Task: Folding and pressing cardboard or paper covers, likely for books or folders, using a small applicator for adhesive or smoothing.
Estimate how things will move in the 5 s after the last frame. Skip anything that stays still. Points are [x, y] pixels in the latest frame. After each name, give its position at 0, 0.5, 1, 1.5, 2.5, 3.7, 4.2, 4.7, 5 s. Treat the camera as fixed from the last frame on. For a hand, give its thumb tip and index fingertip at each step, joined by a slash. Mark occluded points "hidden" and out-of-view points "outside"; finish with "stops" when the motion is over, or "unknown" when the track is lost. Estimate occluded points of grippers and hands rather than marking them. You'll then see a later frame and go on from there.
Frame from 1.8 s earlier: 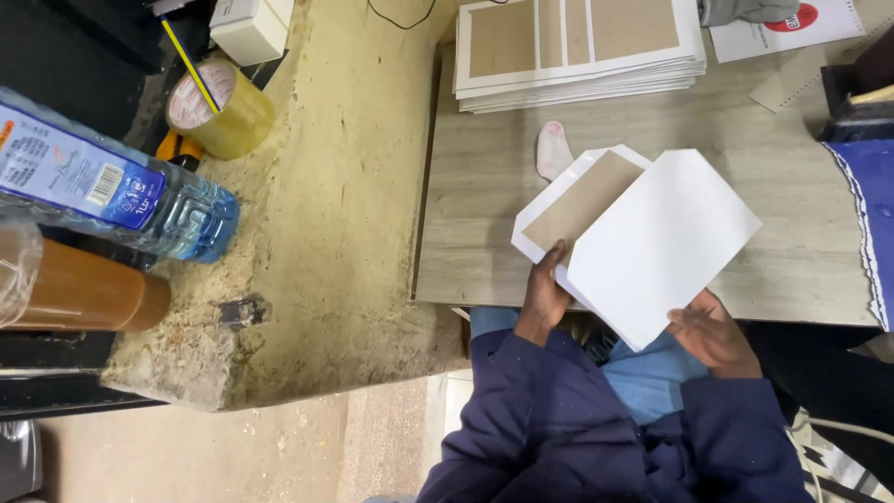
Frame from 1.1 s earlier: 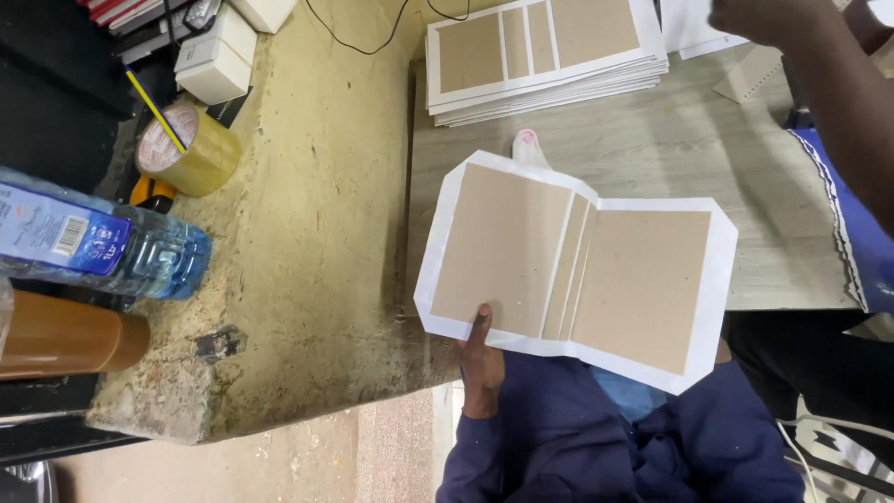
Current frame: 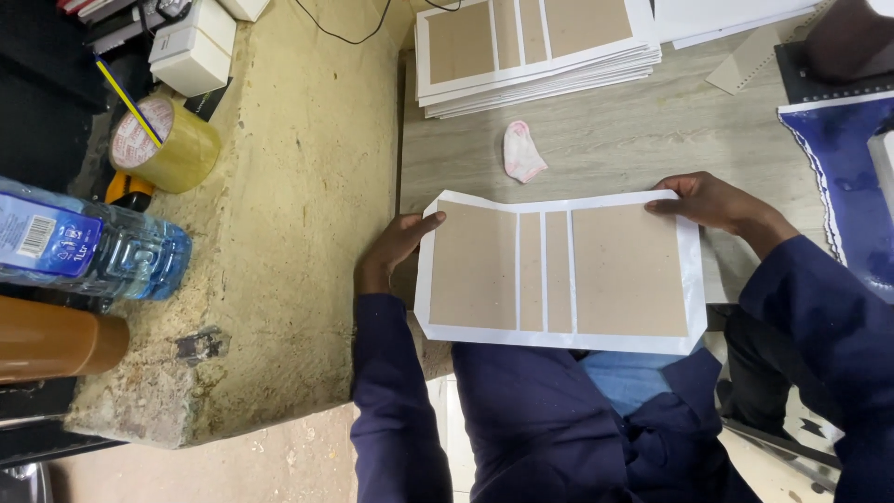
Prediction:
white-edged cardboard book cover: [555, 271] [550, 227] [545, 226] [552, 233] stops
small white and pink sock: [521, 152] [521, 152] [521, 152] [521, 152] [521, 152] [521, 152] [521, 152] [521, 152] [516, 135]
left hand: [444, 214]/[415, 232] [445, 196]/[444, 183] [483, 188]/[481, 178] [531, 179]/[530, 180] [517, 190]/[513, 183] [481, 190]/[482, 186] [474, 194]/[473, 188] [481, 195]/[470, 173] [479, 194]/[475, 183]
right hand: [648, 207]/[641, 207] [627, 156]/[626, 152] [535, 194]/[548, 162] [540, 192]/[549, 178] [536, 189]/[542, 164] [542, 183]/[574, 164] [569, 182]/[599, 148] [572, 182]/[607, 180] [542, 144]/[526, 125]

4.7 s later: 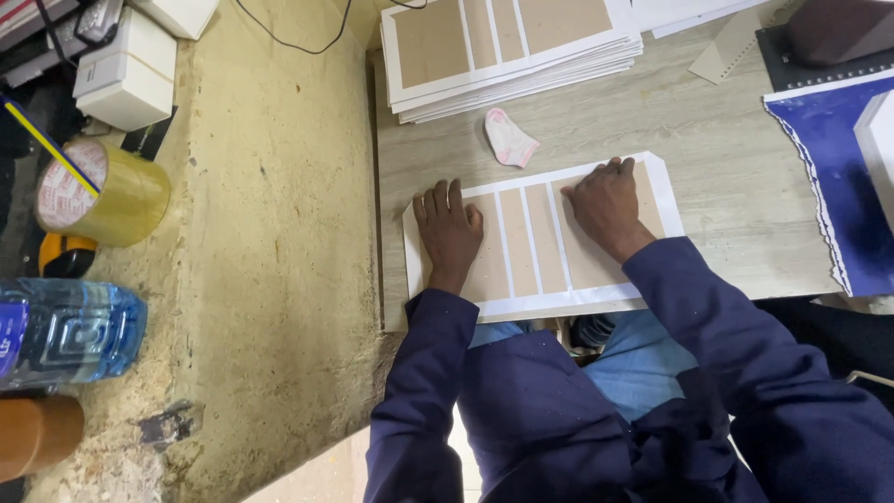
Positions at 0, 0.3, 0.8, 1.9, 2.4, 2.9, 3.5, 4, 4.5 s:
white-edged cardboard book cover: [539, 240] [541, 240] [542, 242] [549, 239] [546, 239] [554, 315] [585, 306] [602, 254] [538, 224]
small white and pink sock: [508, 138] [503, 139] [622, 137] [440, 171] [491, 131] stops
left hand: [469, 206]/[456, 183] [467, 205]/[462, 193] [457, 204]/[457, 201] [497, 219]/[487, 228] [589, 384]/[592, 360] [494, 330]/[490, 321] [549, 370]/[499, 326] [540, 367]/[536, 368] [423, 206]/[395, 191]
right hand: [564, 186]/[599, 181] [530, 148]/[511, 127] [634, 167]/[618, 167] [433, 204]/[434, 206] [510, 161]/[513, 129] [540, 252]/[529, 219] [541, 289]/[534, 275] [614, 148]/[605, 98] [635, 157]/[625, 149]

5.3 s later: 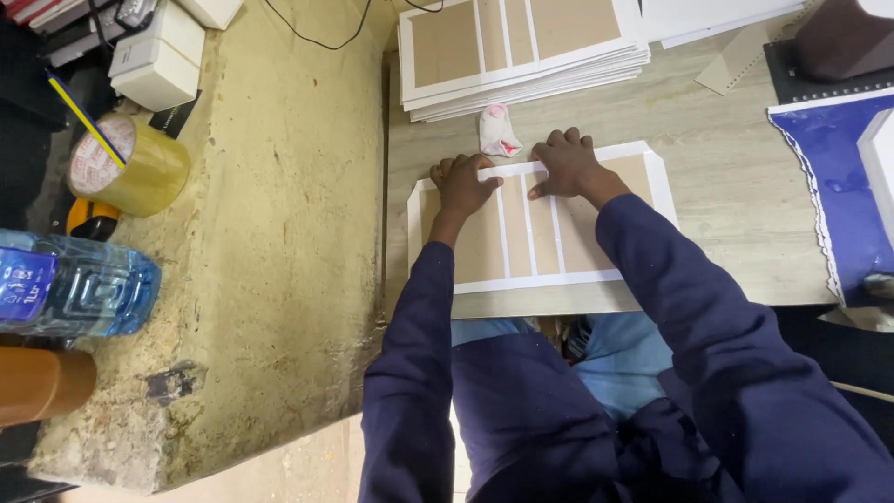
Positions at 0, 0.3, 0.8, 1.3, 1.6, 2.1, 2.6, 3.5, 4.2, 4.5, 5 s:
left hand: [498, 180]/[490, 169] [512, 181]/[511, 175] [512, 207]/[511, 197] [522, 204]/[528, 185] [521, 203]/[530, 192] [487, 199]/[484, 188] [490, 204]/[497, 182] [477, 200]/[473, 187] [475, 205]/[456, 185] [470, 204]/[458, 192] [468, 205]/[458, 194]
right hand: [531, 193]/[535, 161] [530, 195]/[532, 169] [539, 202]/[539, 198] [533, 196]/[536, 191] [535, 195]/[546, 176] [537, 200]/[549, 197] [536, 195]/[553, 179] [548, 197]/[569, 191] [576, 188]/[602, 179] [577, 184]/[621, 153] [523, 196]/[547, 164]

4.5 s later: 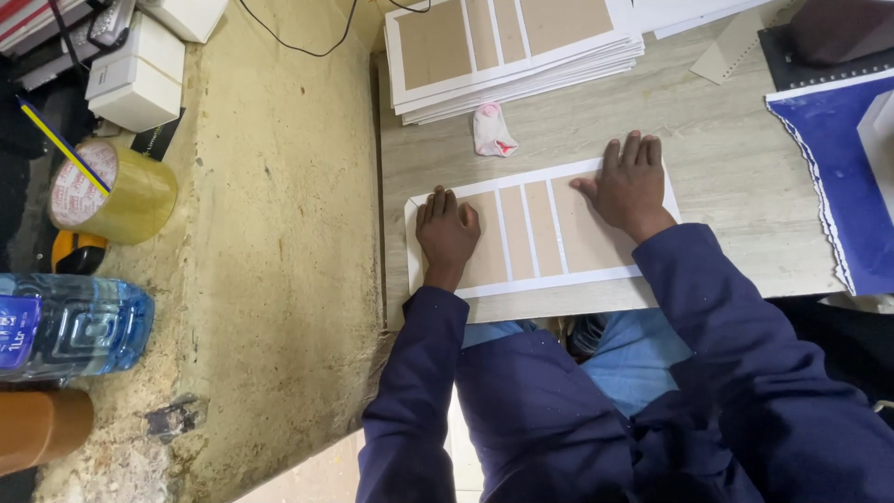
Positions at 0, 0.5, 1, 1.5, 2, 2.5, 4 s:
white-edged cardboard book cover: [539, 229] [540, 229] [542, 226] [537, 228] [541, 229] [537, 226] [521, 322]
small white and pink sock: [492, 131] [492, 131] [492, 131] [511, 156] [628, 126] [497, 168] [518, 118]
left hand: [465, 204]/[451, 194] [463, 206]/[451, 196] [461, 206]/[453, 196] [456, 206]/[449, 191] [453, 206]/[453, 197] [461, 208]/[457, 196] [416, 332]/[407, 322]
right hand: [572, 179]/[615, 146] [518, 195]/[540, 160] [486, 229]/[494, 228] [516, 180]/[522, 172] [617, 150]/[630, 147] [495, 180]/[497, 175] [508, 268]/[510, 235]

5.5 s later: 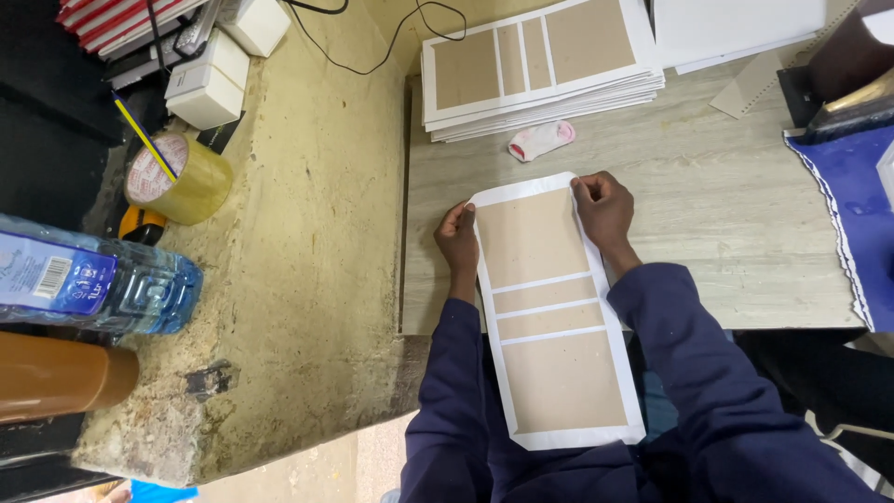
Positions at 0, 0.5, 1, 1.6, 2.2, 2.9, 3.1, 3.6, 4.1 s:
left hand: [471, 205]/[469, 200] [472, 208]/[471, 203] [470, 215]/[471, 208] [469, 213]/[472, 224] [482, 225]/[484, 219] [487, 212]/[491, 209] [500, 240]/[500, 225] [502, 232]/[498, 211] [499, 232]/[498, 219]
right hand: [577, 183]/[577, 186] [584, 179]/[582, 188] [577, 184]/[584, 197] [580, 183]/[586, 198] [581, 203]/[574, 207] [499, 242]/[513, 198] [509, 230]/[514, 219] [513, 226]/[532, 189] [521, 221]/[552, 200]

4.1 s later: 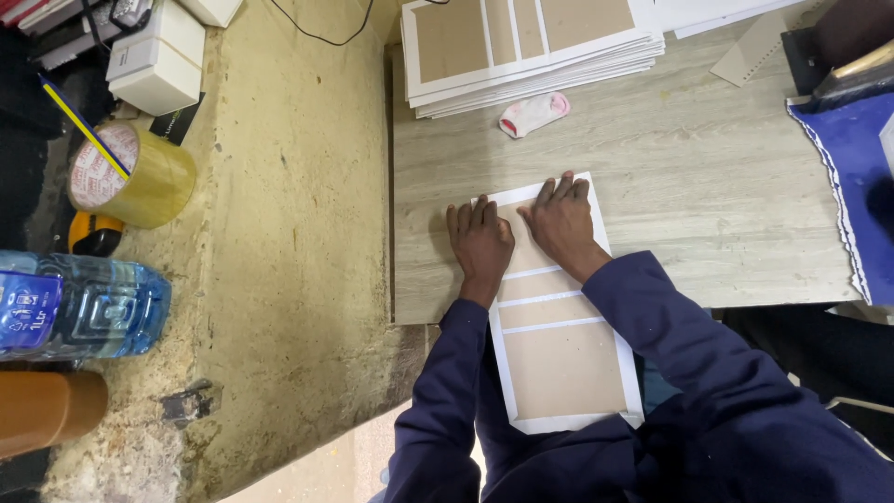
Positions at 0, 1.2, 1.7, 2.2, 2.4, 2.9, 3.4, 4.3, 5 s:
white-edged cardboard book cover: [556, 298] [555, 296] [548, 300] [549, 295] [551, 295] [547, 299] [562, 293] [585, 262] [591, 272]
small white and pink sock: [532, 113] [532, 113] [499, 164] [572, 168] [530, 182] [463, 192] [474, 206] stops
left hand: [495, 217]/[493, 204] [501, 211]/[498, 195] [498, 213]/[499, 206] [498, 216]/[498, 208] [499, 215]/[499, 209] [453, 229]/[458, 229] [433, 229]/[444, 227] [473, 198]/[489, 192] [503, 173]/[507, 166]
right hand: [518, 206]/[550, 180] [544, 203]/[562, 200] [496, 181]/[487, 172] [588, 173]/[580, 178] [539, 184]/[534, 191] [475, 206]/[458, 199] [522, 386]/[525, 391] [644, 178]/[636, 165] [640, 145]/[625, 152]

